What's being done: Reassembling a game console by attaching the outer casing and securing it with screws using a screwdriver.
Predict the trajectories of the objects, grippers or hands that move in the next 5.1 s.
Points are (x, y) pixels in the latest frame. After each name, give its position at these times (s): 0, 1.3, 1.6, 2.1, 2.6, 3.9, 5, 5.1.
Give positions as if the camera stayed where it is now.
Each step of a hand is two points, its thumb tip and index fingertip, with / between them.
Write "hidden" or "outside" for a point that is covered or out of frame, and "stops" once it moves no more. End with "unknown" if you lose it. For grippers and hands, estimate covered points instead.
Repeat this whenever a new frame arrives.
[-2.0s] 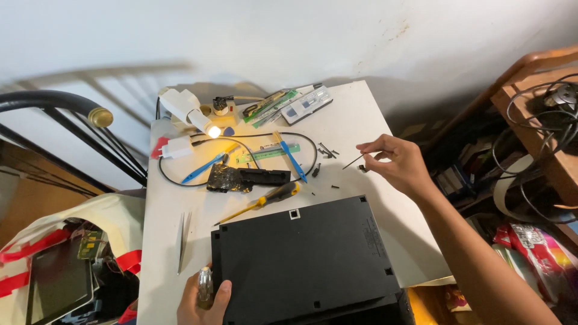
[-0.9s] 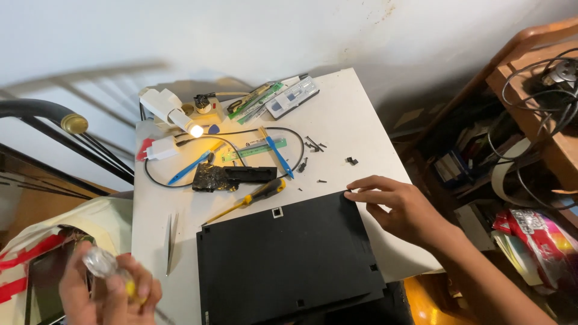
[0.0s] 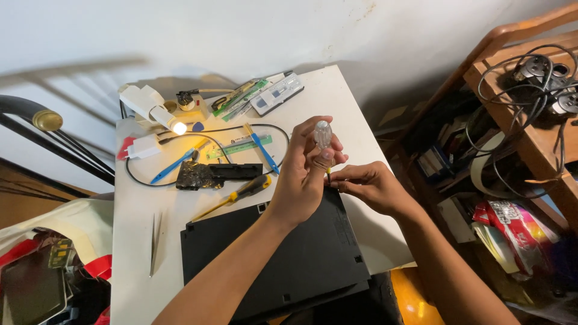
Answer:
clear-handled screwdriver: (324, 144) (342, 163) (338, 168) (343, 153) (347, 159) (339, 153) stops
left hand: (327, 148)/(327, 119) (361, 177)/(352, 155) (346, 176)/(350, 178) (359, 170)/(344, 151) (343, 177)/(356, 170) (361, 174)/(343, 149) (355, 169)/(344, 155) (349, 166)/(345, 161)
right hand: (333, 188)/(325, 176) (338, 160)/(334, 142) (333, 157)/(319, 148) (330, 151)/(335, 130) (359, 151)/(334, 136) (347, 143)/(341, 128) (335, 151)/(332, 135) (329, 154)/(329, 132)

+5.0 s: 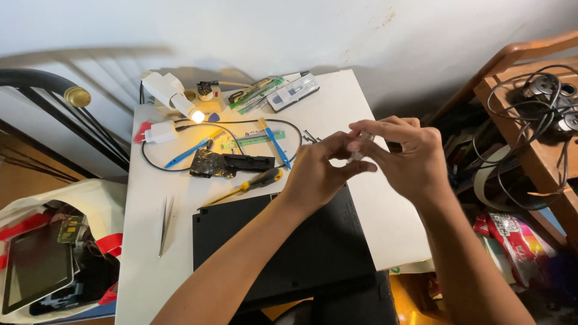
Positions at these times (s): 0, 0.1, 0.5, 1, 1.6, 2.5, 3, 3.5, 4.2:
clear-handled screwdriver: (359, 148) (360, 146) (354, 148) (361, 152) (169, 196) (192, 272) stops
long black screw: hidden hidden hidden hidden hidden (304, 139) (194, 222) (193, 225) (261, 200)
left hand: (371, 163)/(361, 149) (365, 160)/(361, 155) (368, 165)/(355, 147) (360, 170)/(364, 160) (190, 197)/(189, 200) (214, 262)/(211, 261) (206, 264)/(209, 255) stops
right hand: (353, 145)/(352, 130) (348, 147)/(350, 126) (344, 151)/(343, 134) (360, 147)/(368, 126) (339, 154)/(337, 153) (303, 121)/(303, 117) (204, 223)/(196, 221) (199, 227)/(196, 228) (265, 202)/(258, 197)

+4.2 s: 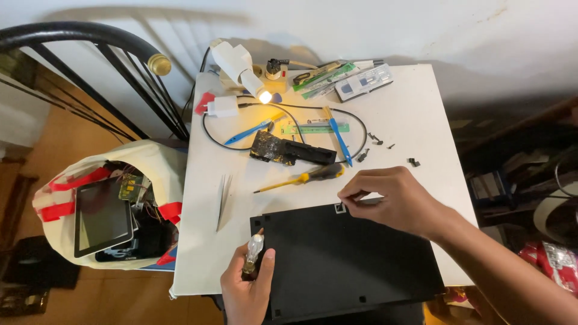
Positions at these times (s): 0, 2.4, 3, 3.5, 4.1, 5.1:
clear-handled screwdriver: (253, 255) (221, 265) (240, 186) (330, 131) (343, 135) (366, 147)
black game console: (345, 257) (321, 254) (349, 213) stops
left hand: (270, 250)/(267, 241) (245, 265)/(234, 260) (248, 200)/(243, 181) (335, 135)/(335, 110) (347, 138)/(350, 115) (386, 156)/(369, 130)
right hand: (345, 206)/(339, 200) (394, 243)/(398, 213) (417, 197)/(423, 166) (361, 171)/(356, 162) (365, 171)/(355, 161) (368, 133)/(363, 121)

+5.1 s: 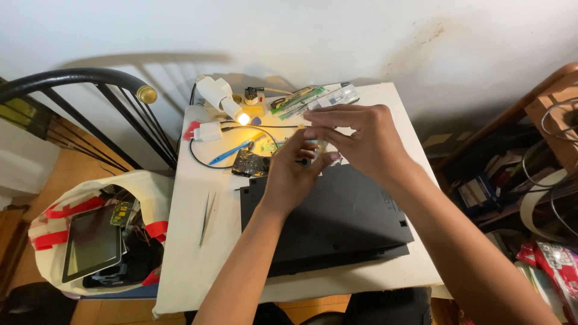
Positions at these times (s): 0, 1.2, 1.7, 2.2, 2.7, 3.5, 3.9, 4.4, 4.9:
clear-handled screwdriver: (319, 144) (318, 139) (326, 135) (336, 128) (326, 131) (315, 137) (316, 135) (314, 138) (319, 129)
left hand: (341, 154)/(324, 133) (343, 153)/(328, 145) (342, 142)/(345, 145) (346, 143)/(334, 127) (332, 147)/(337, 145) (327, 151)/(325, 144) (331, 158)/(319, 141) (332, 154)/(321, 120) (328, 143)/(331, 135)
right hand: (314, 130)/(307, 119) (322, 136)/(311, 114) (313, 135)/(296, 121) (332, 123)/(327, 110) (323, 128)/(323, 113) (302, 131)/(296, 111) (304, 140)/(310, 122) (314, 134)/(311, 119) (319, 122)/(312, 109)

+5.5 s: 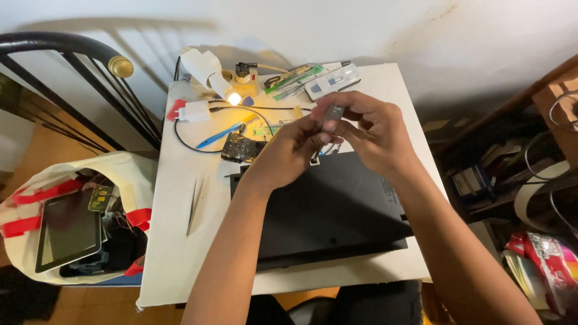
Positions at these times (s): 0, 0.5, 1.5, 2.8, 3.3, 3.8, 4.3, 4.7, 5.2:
clear-handled screwdriver: (331, 120) (323, 129) (314, 122) (227, 186) (227, 187) (233, 188) stops
long black screw: hidden hidden hidden hidden (268, 113) (340, 250) (333, 263) (336, 263) hidden
left hand: (336, 134)/(342, 134) (329, 146)/(331, 136) (327, 139)/(331, 129) (239, 184)/(244, 187) (240, 184)/(241, 195) (244, 187)/(246, 194) stops
right hand: (320, 124)/(316, 106) (316, 114)/(303, 103) (312, 113)/(302, 95) (260, 142)/(274, 131) (265, 103)/(264, 104) (343, 255)/(347, 252) (333, 268)/(339, 265) (342, 262)/(342, 261) (339, 261)/(342, 256)

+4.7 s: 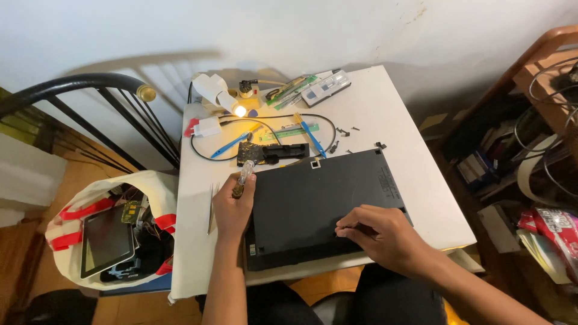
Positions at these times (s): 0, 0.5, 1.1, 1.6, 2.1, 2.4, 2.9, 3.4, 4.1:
clear-handled screwdriver: (243, 180) (242, 180) (237, 178) (305, 202) (309, 205) (312, 206) (340, 219) (342, 219) (345, 207)
left hand: (253, 177)/(254, 184) (252, 178)/(254, 183) (250, 175)/(237, 164) (312, 216)/(317, 197) (317, 219)/(321, 199) (320, 220)/(326, 200) (339, 230)/(351, 212) (346, 230)/(350, 195) (346, 217)/(348, 204)
right hand: (342, 231)/(342, 230) (339, 230)/(341, 226) (333, 253)/(332, 234) (344, 216)/(334, 210) (348, 218)/(338, 211) (351, 207)/(339, 202) (358, 214)/(333, 212) (343, 220)/(328, 196) (341, 209)/(314, 192)

